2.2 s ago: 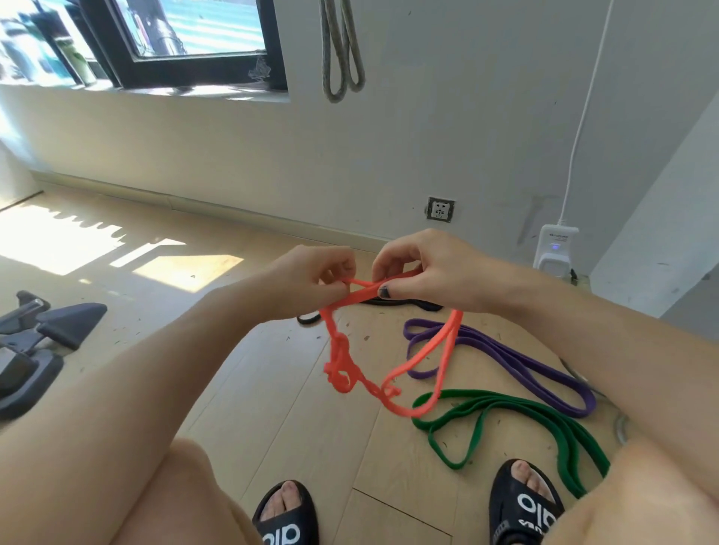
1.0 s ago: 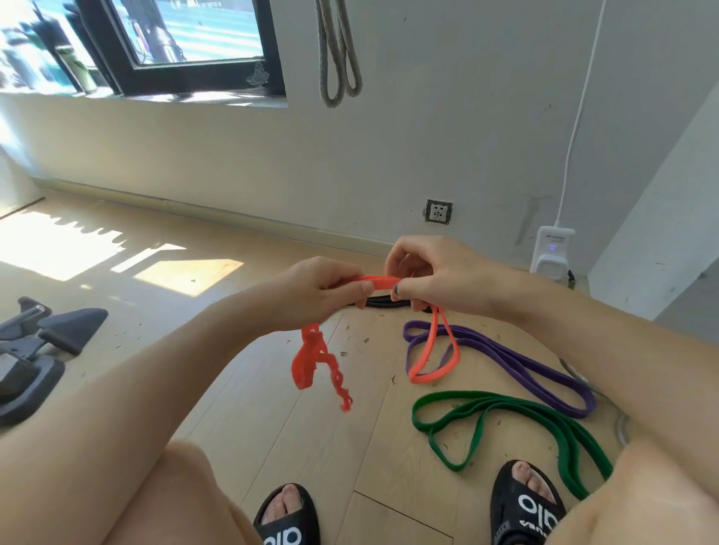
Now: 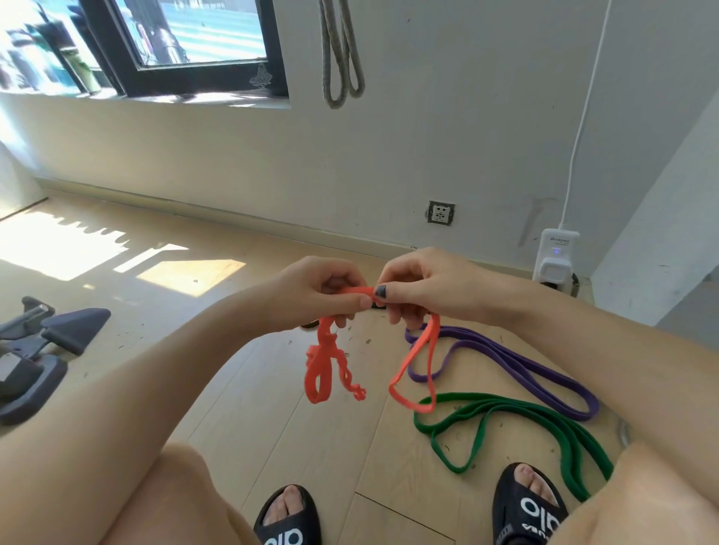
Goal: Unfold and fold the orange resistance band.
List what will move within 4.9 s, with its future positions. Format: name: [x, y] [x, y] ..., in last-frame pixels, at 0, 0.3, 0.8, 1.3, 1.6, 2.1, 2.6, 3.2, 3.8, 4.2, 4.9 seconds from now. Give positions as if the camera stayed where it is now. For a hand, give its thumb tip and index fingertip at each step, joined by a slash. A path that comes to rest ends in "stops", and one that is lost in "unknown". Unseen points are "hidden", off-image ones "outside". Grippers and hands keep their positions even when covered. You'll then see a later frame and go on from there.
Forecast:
orange resistance band: [366, 293] [366, 290] [377, 284] [383, 285] [381, 283] [380, 277] stops
left hand: [372, 300]/[368, 301] [354, 320]/[346, 311] [354, 326]/[335, 318] [353, 324]/[344, 329] [346, 325]/[337, 320] [355, 329]/[335, 326] [349, 321]/[341, 330] [366, 325]/[363, 321] [358, 332]/[350, 324] [347, 329]/[355, 291] [338, 323]/[346, 298]
right hand: [378, 288]/[380, 304] [383, 283]/[388, 301] [399, 277]/[405, 295] [409, 270]/[412, 289] [404, 271]/[409, 290] [405, 265]/[408, 286] [407, 263]/[411, 283] [403, 262]/[406, 282] [402, 264]/[404, 283] [402, 268]/[404, 285] [399, 270]/[404, 287]

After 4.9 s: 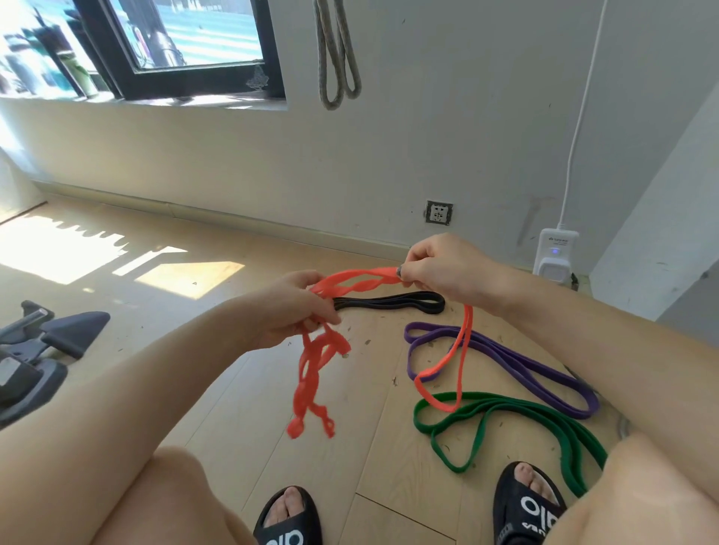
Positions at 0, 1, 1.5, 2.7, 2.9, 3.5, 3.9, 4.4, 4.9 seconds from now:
orange resistance band: [375, 274] [379, 272] [377, 281] [368, 277] [370, 283] [366, 291] [369, 292] stops
left hand: [335, 324]/[344, 299] [319, 345]/[313, 352] [327, 362]/[335, 344] [355, 299]/[363, 284] [371, 292]/[369, 294] [364, 290]/[364, 297] [365, 284]/[363, 297] [372, 295]/[370, 302] [365, 292]/[366, 305]
right hand: [396, 271]/[401, 288] [398, 259]/[403, 274] [386, 273]/[393, 291] [387, 265]/[392, 274] [385, 273]/[389, 281] [375, 285]/[376, 291] [376, 281]/[379, 291] [381, 287]/[377, 295] [381, 279]/[384, 293]

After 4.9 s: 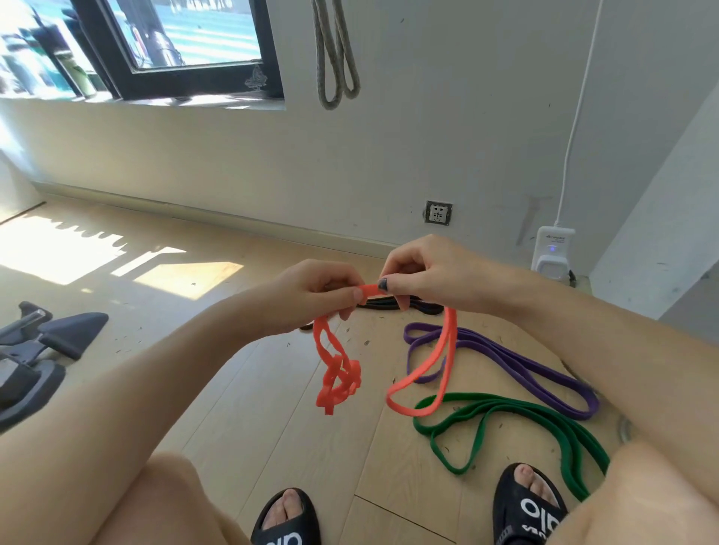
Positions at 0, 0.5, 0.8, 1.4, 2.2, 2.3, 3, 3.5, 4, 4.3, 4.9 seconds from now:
orange resistance band: [370, 291] [366, 289] [366, 289] [363, 289] [360, 283] [360, 283] [368, 284] [366, 286] [362, 296] [358, 289] [364, 277]
left hand: [362, 294]/[364, 307] [357, 293]/[364, 300] [358, 291]/[365, 301] [366, 304]/[348, 296] [353, 297]/[344, 288] [358, 295]/[347, 289] [372, 295]/[360, 289] [359, 300]/[356, 294] [367, 311]/[359, 301] [357, 317]/[352, 303] [347, 290]/[329, 295]
right hand: [379, 281]/[382, 294] [375, 284]/[380, 304] [377, 285]/[370, 301] [375, 278]/[382, 298] [373, 280]/[396, 302] [375, 280]/[402, 292] [376, 279]/[389, 302] [382, 281]/[380, 295] [371, 292]/[375, 306] [367, 284]/[374, 298] [388, 273]/[393, 288]

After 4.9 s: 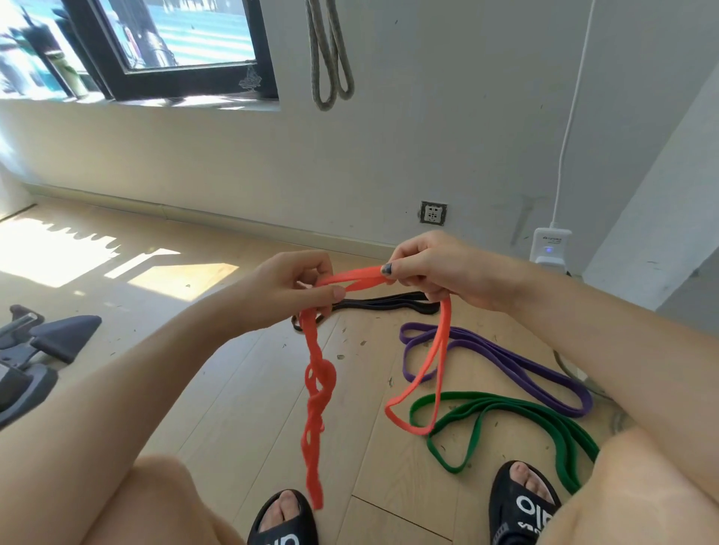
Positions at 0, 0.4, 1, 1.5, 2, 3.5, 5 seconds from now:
orange resistance band: [359, 278] [369, 284] [367, 279] [366, 286] [368, 287] [377, 296] [379, 279]
left hand: [343, 291]/[325, 295] [318, 315]/[316, 311] [310, 282]/[312, 294] [294, 312]/[298, 304] [305, 306]/[305, 323] [368, 300]/[357, 325] [373, 279]/[367, 284]
right hand: [383, 273]/[388, 288] [389, 276]/[396, 291] [398, 277]/[405, 290] [394, 274]/[398, 287] [402, 280]/[408, 290] [389, 284]/[392, 296] [391, 277]/[395, 289]

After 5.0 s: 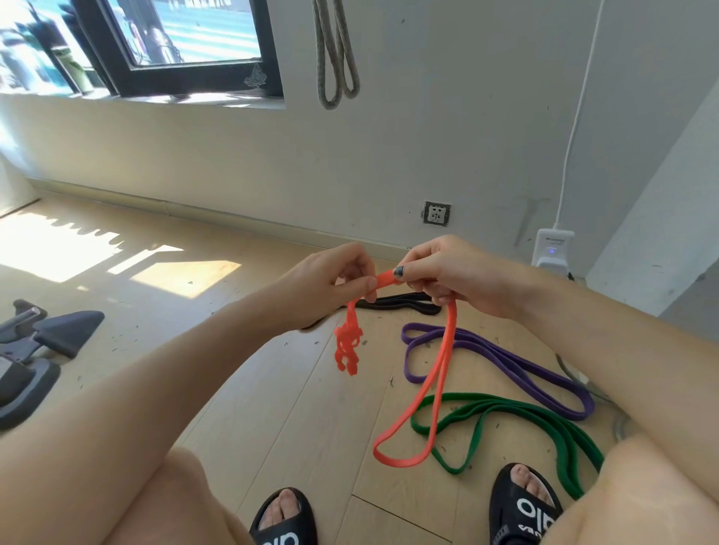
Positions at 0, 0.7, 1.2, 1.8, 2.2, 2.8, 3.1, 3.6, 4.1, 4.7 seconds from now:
orange resistance band: [383, 279] [374, 286] [344, 315] [379, 291] [386, 288] [386, 290] [390, 296] [392, 296] [396, 280] [399, 285]
left hand: [377, 279]/[371, 284] [369, 282]/[376, 289] [376, 288]/[375, 278] [388, 297]/[385, 306] [387, 289]/[380, 314] [381, 285]/[376, 313] [397, 304]/[382, 323] [389, 308]/[395, 299] [388, 275]/[383, 277] [388, 286]/[385, 285]
right hand: [395, 277]/[399, 289] [379, 272]/[386, 294] [372, 278]/[378, 301] [382, 283]/[386, 302] [389, 275]/[404, 300] [392, 278]/[402, 301] [398, 290]/[403, 307] [407, 287]/[409, 304] [411, 280]/[424, 301] [411, 281]/[417, 303]

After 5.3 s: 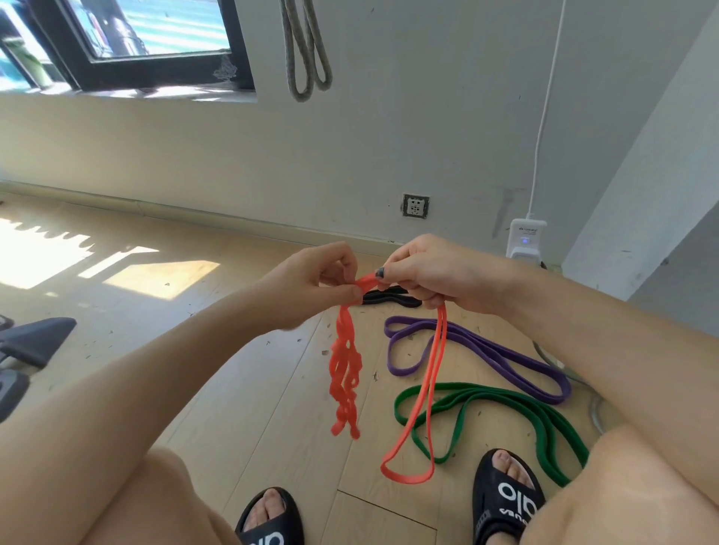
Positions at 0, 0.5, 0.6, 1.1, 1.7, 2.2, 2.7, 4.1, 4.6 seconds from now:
orange resistance band: [366, 282] [362, 273] [361, 275] [362, 282] [351, 281] [345, 283] [350, 283] [349, 276] [349, 275]
left hand: [359, 290]/[350, 284] [353, 277]/[349, 273] [352, 278]/[349, 276] [346, 284]/[349, 283] [354, 283]/[350, 277] [356, 291]/[356, 288] [328, 298]/[346, 294] [342, 287]/[338, 280] [334, 275]/[340, 278]
right hand: [377, 278]/[390, 295] [376, 273]/[379, 286] [374, 275]/[377, 287] [378, 288]/[373, 290] [359, 282]/[356, 294] [357, 284]/[364, 298] [365, 274]/[366, 294] stops

